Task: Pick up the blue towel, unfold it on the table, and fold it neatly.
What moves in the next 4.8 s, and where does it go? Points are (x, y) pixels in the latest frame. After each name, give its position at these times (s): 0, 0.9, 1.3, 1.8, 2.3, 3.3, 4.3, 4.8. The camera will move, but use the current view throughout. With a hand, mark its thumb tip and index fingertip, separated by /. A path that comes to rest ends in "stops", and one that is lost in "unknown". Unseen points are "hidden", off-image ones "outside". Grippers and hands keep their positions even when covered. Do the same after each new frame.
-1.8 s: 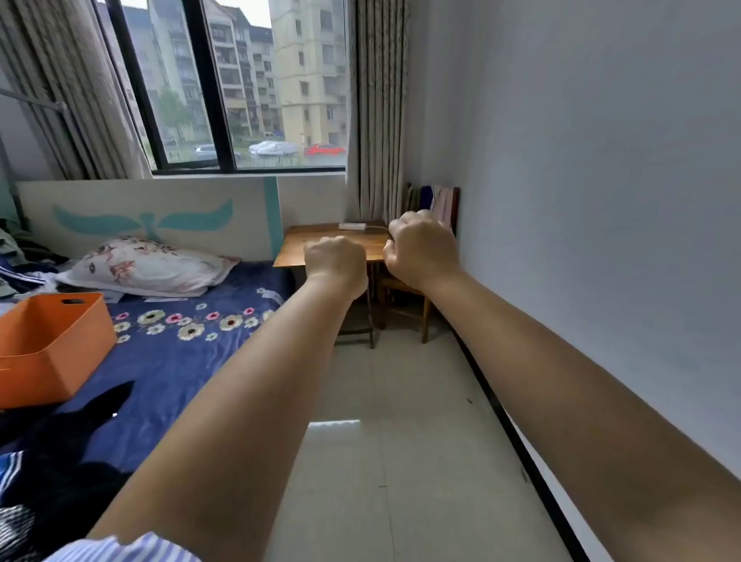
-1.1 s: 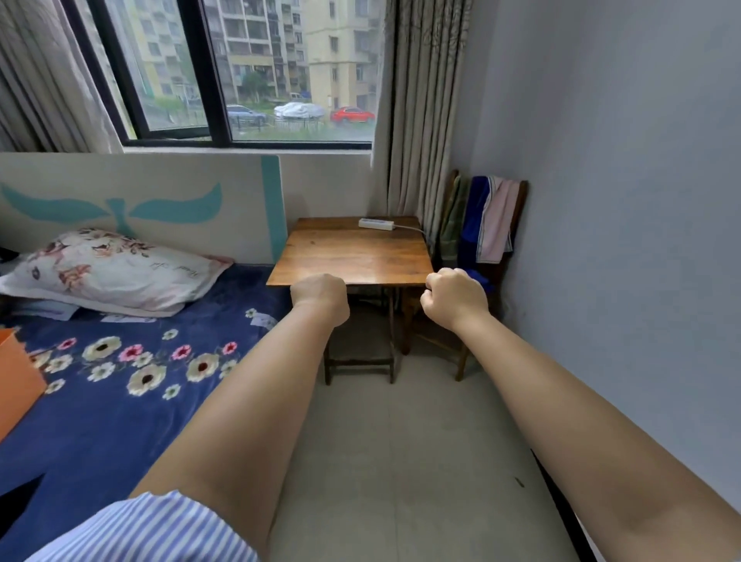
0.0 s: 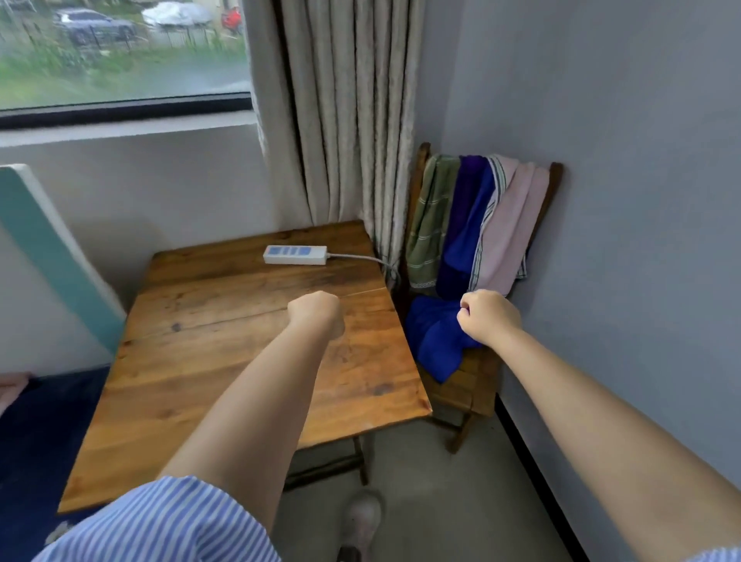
blue towel: (438, 335) (438, 335) (438, 327) (444, 316) (360, 227) (251, 310) (256, 313) (254, 336)
left hand: (329, 318)/(329, 325) (399, 306)/(381, 291) (390, 312)/(379, 296) (397, 298)/(382, 287) (320, 283)/(311, 274) (275, 344)/(276, 347) (271, 338)/(274, 345) (229, 366)/(223, 374)
right hand: (468, 304)/(465, 307) (459, 331)/(462, 312) (466, 330)/(464, 331) (469, 306)/(463, 303) (371, 211)/(364, 205) (310, 321)/(309, 322) (302, 326)/(295, 326) (308, 348)/(304, 353)

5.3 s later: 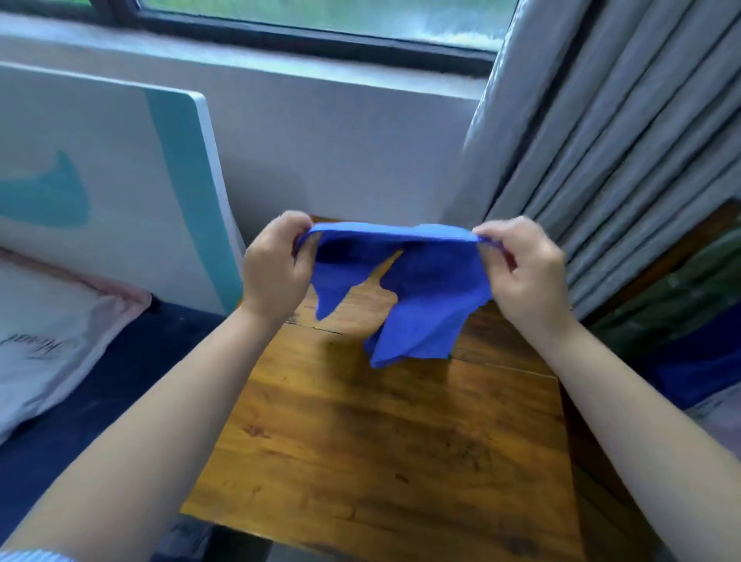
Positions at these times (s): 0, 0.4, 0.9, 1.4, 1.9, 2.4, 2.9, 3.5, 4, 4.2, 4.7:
blue towel: (417, 284) (351, 368) (344, 370) (345, 366) (345, 367) (325, 383) (316, 481) (296, 496) (287, 526) (276, 551) (359, 366)
left hand: (311, 226)/(308, 232) (279, 430)/(278, 411) (344, 445)/(334, 463) (329, 457)/(328, 460) (272, 428)/(281, 436) (189, 371)/(197, 374) (197, 474)/(220, 460) (143, 336)/(153, 301) (146, 410)/(147, 433) (166, 405)/(169, 426) (299, 258)/(291, 232)
right hand: (486, 235)/(477, 234) (410, 473)/(401, 474) (423, 345)/(424, 352) (410, 321)/(411, 302) (405, 318)/(412, 323) (443, 338)/(439, 337) (459, 470)/(457, 478) (497, 383)/(498, 402) (475, 462)/(478, 453) (475, 465)/(479, 463) (464, 280)/(473, 264)

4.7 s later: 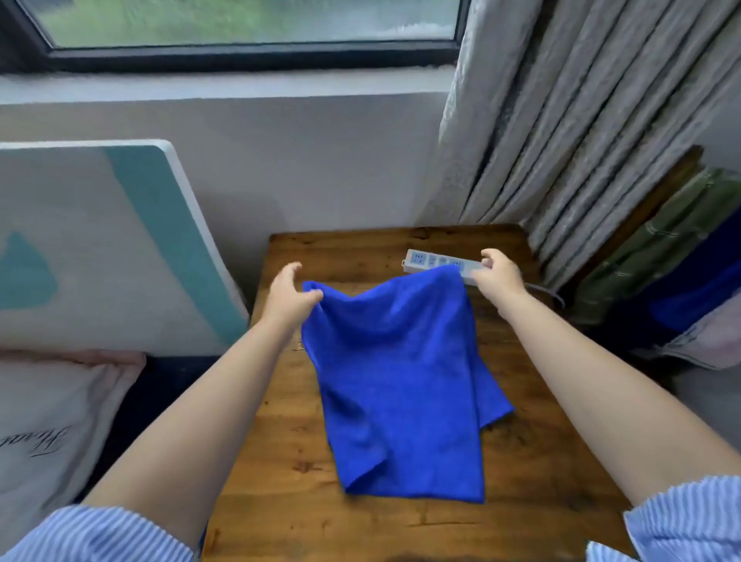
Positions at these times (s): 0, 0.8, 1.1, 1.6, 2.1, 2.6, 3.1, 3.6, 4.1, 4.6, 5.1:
blue towel: (399, 382) (399, 374) (398, 373) (398, 358) (399, 359) (398, 362) (400, 362) (398, 359) (395, 349) (397, 342) (394, 323)
left hand: (314, 292)/(297, 265) (371, 454)/(366, 434) (349, 433)/(366, 420) (318, 339)/(333, 338) (334, 439)/(341, 434) (351, 450)/(332, 430) (331, 447)/(326, 439) (379, 506)/(366, 476) (352, 465)/(355, 471) (334, 403)/(321, 421) (262, 317)/(275, 327)
right hand: (478, 275)/(480, 256) (484, 559)/(484, 508) (507, 543)/(493, 512) (492, 360)/(485, 360) (523, 410)/(515, 407) (511, 437)/(507, 415) (530, 424)/(523, 417) (524, 417)/(521, 424) (497, 367)/(505, 373) (515, 355)/(507, 352) (524, 282)/(506, 276)

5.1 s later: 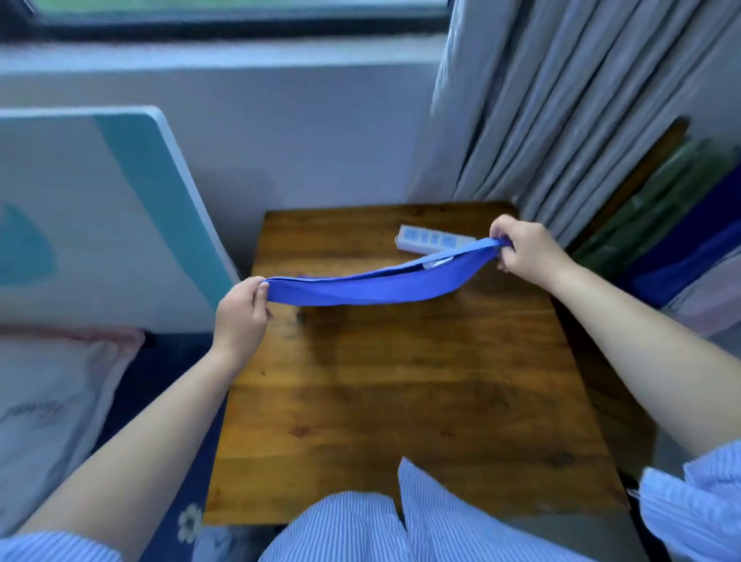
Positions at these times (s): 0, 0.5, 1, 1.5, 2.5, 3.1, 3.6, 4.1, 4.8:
blue towel: (384, 286) (363, 349) (370, 373) (366, 372) (362, 384) (366, 326) (366, 279) (384, 305) (357, 239)
left hand: (258, 281)/(271, 291) (217, 268)/(231, 276) (246, 298)/(256, 306) (244, 300)/(252, 307) (242, 304)/(248, 307) (224, 210)/(230, 213) (222, 235)/(216, 246) (212, 254)/(221, 252) (194, 160)/(202, 166)
right hand: (509, 246)/(493, 241) (499, 287)/(502, 276) (499, 312)/(487, 306) (489, 314)/(491, 316) (477, 340)/(482, 339) (510, 219)/(501, 221) (527, 226)/(519, 228) (536, 239)/(532, 245) (498, 132)/(487, 126)

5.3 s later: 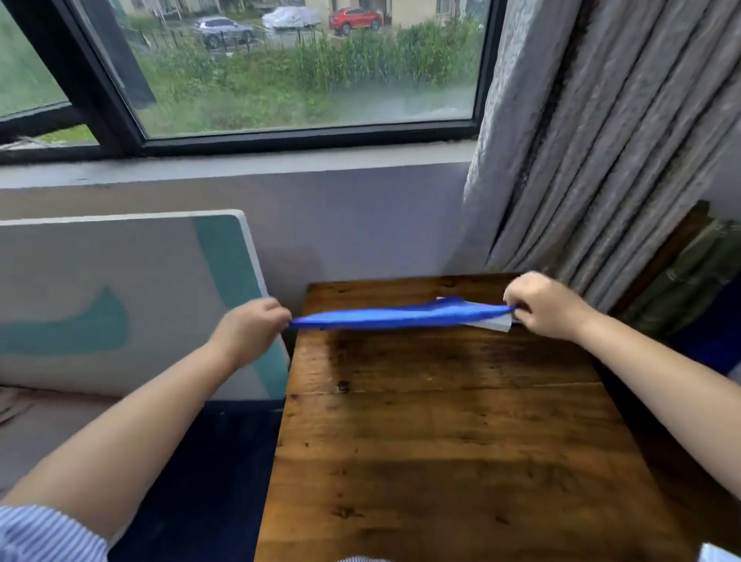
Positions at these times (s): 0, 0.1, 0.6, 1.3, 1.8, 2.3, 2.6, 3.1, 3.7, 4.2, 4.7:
blue towel: (401, 315) (401, 352) (405, 474) (403, 437) (404, 428) (404, 427) (403, 429) (401, 426) (401, 433) stops
left hand: (273, 320)/(278, 326) (288, 369)/(298, 368) (286, 559)/outside (310, 403)/(310, 411) (317, 383)/(313, 387) (319, 382)/(313, 387) (321, 384)/(314, 389) (362, 448)/(356, 430) (333, 455)/(312, 436) (409, 423)/(397, 401) (424, 415)/(404, 395)
right hand: (523, 314)/(518, 312) (520, 360)/(517, 360) outside (498, 409)/(497, 410) (477, 383)/(476, 382) (475, 379)/(477, 380) (473, 379)/(478, 379) (415, 455)/(420, 437) (504, 462)/(518, 444) (445, 504)/(440, 477) (483, 446)/(499, 447)

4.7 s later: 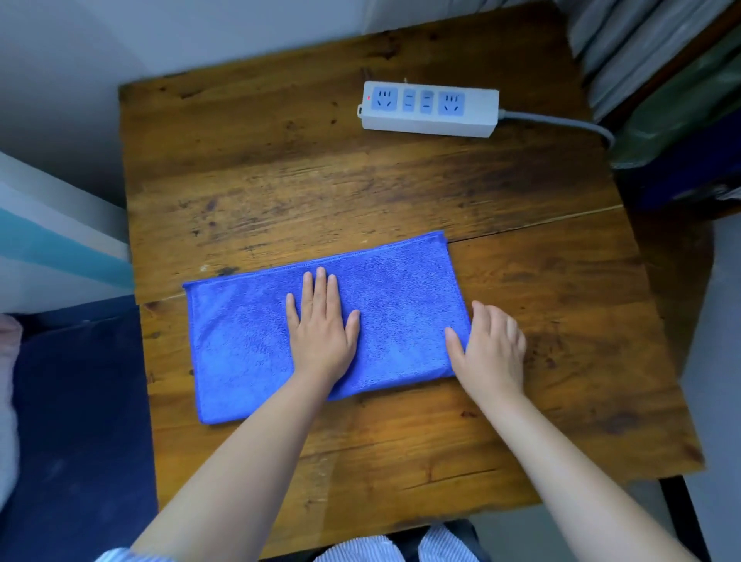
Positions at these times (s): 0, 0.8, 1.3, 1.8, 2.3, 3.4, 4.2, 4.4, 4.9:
blue towel: (330, 327) (335, 320) (353, 326) (257, 339) (247, 340) (265, 338) stops
left hand: (358, 312)/(328, 271) (417, 242)/(437, 220) (406, 235)/(426, 231) (201, 275)/(208, 275) (180, 311)/(181, 297) (205, 363)/(179, 327) (250, 395)/(236, 356) (242, 437)/(242, 401) (246, 436)/(243, 418)
right hand: (448, 334)/(470, 323) (438, 359)/(459, 355) (458, 354)/(465, 339) (237, 416)/(254, 408) (251, 407)/(252, 406) (280, 270)/(287, 266) (288, 392)/(288, 348) (322, 395)/(312, 371) (302, 376)/(299, 369)

